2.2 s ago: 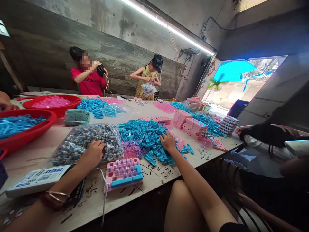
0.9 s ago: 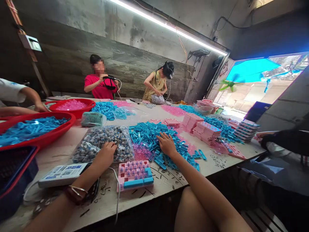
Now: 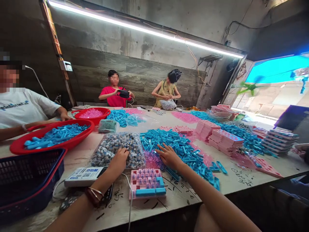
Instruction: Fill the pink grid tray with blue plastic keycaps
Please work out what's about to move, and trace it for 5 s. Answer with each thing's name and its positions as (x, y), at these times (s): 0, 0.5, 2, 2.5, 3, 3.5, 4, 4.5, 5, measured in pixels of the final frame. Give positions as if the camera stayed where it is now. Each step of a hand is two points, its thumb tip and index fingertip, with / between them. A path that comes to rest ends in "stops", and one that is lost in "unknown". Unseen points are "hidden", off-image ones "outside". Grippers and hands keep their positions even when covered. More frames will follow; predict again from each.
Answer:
left hand: (123, 157)/(130, 156) (123, 157)/(130, 155) (121, 157)/(128, 156) (123, 156)/(127, 158) (123, 158)/(128, 159) (122, 158)/(128, 156) (121, 158)/(129, 156) (124, 155)/(129, 154) (136, 171)/(138, 168)
right hand: (161, 155)/(156, 149) (165, 153)/(166, 149) (164, 151)/(157, 146) (161, 151)/(158, 150) (162, 151)/(157, 150) (162, 152)/(158, 151) (162, 152)/(159, 152) (164, 149)/(162, 149) (151, 171)/(143, 169)

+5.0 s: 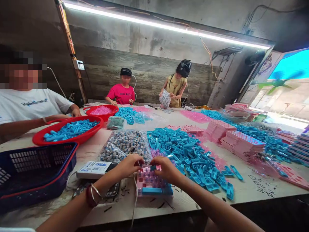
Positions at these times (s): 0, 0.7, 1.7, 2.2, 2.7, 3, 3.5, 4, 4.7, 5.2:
black smartphone: (105, 191) (105, 191) (105, 191) (102, 189) (105, 187) (109, 184) (96, 164) (96, 166) (95, 165) (93, 165)
small blue keycap: (153, 168) (154, 170) (160, 173) (160, 171) (156, 166) (160, 165) stops
left hand: (142, 168)/(144, 166) (142, 174)/(146, 175) (144, 176)/(145, 180) (91, 185)/(92, 178) (93, 202)/(100, 178) (94, 192)/(102, 187) (75, 167)/(97, 162) (81, 171)/(96, 161) (78, 186)/(92, 165) (90, 185)/(89, 165)
right hand: (157, 169)/(149, 167) (159, 173)/(151, 172) (163, 176)/(158, 173) (164, 173)/(157, 171) (160, 169)/(154, 167) (161, 168)/(157, 165) stops

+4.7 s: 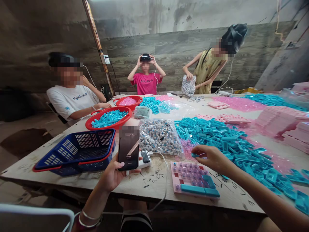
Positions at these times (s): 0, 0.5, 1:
left hand: (124, 163)/(131, 148) (133, 164)/(128, 148) (131, 161)/(122, 147)

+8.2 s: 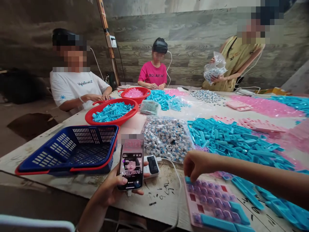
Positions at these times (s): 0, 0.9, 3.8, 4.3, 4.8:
black smartphone: (131, 163) (134, 164) hidden (133, 154) hidden
left hand: (128, 181)/(136, 154) (133, 195)/(141, 162) unknown
right hand: (191, 184)/(186, 179) (192, 180)/(192, 182) (154, 140)/(151, 141) (214, 144)/(209, 141) (230, 157)/(229, 154)

